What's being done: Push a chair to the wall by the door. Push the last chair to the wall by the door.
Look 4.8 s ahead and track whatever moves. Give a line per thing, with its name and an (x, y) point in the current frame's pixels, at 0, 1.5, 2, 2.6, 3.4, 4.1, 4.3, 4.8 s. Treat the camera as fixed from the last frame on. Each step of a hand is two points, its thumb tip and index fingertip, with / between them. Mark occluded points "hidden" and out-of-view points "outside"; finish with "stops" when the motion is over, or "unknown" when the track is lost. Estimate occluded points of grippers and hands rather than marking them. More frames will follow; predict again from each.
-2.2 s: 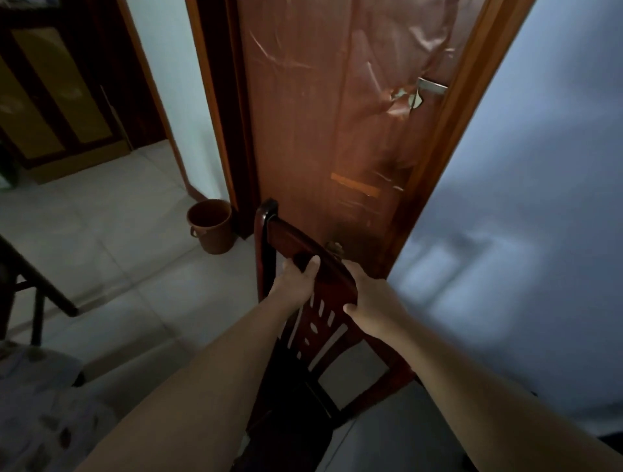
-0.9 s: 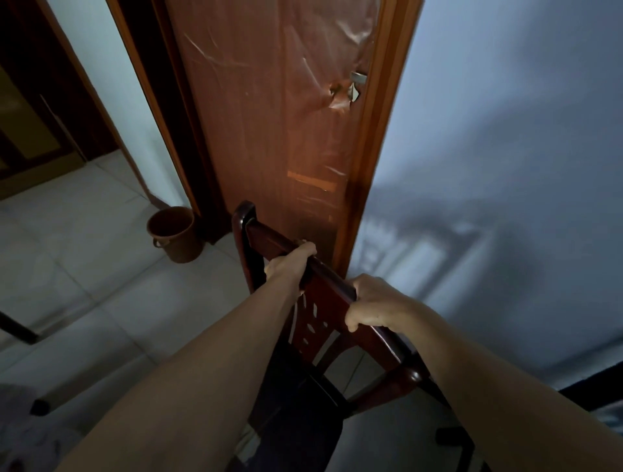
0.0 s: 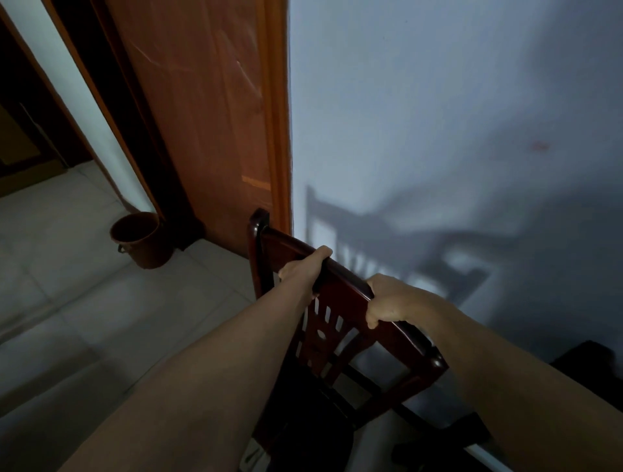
dark wooden chair: (319, 362) (342, 341) (328, 341) (328, 341) hidden hidden hidden hidden
left hand: (332, 249)/(314, 266) (358, 231)/(343, 245) (291, 241)/(282, 252) outside outside outside outside outside
right hand: (369, 327)/(360, 308) (397, 274)/(399, 252) (332, 300)/(341, 246) (71, 322)/(94, 251) outside outside outside outside

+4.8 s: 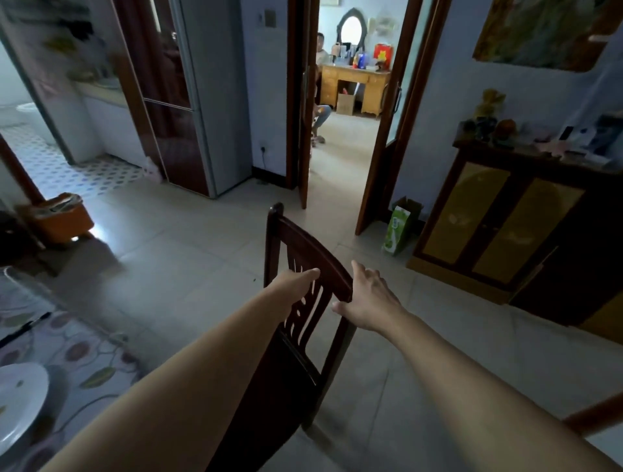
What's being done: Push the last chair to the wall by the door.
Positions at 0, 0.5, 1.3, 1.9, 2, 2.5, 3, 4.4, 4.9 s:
dark wooden chair: (295, 346) (298, 329) (303, 336) (337, 330) (349, 329) (427, 349) (539, 381) outside outside
left hand: (319, 268)/(310, 284) (311, 239)/(308, 253) (321, 236)/(302, 254) (358, 243)/(337, 254) (373, 242)/(353, 254) (480, 273)/(461, 281) outside/(599, 319) outside outside
right hand: (329, 302)/(353, 259) (319, 274)/(329, 245) (327, 278)/(326, 273) (365, 288)/(360, 279) (378, 287)/(374, 281) (479, 319)/(478, 314) outside outside outside

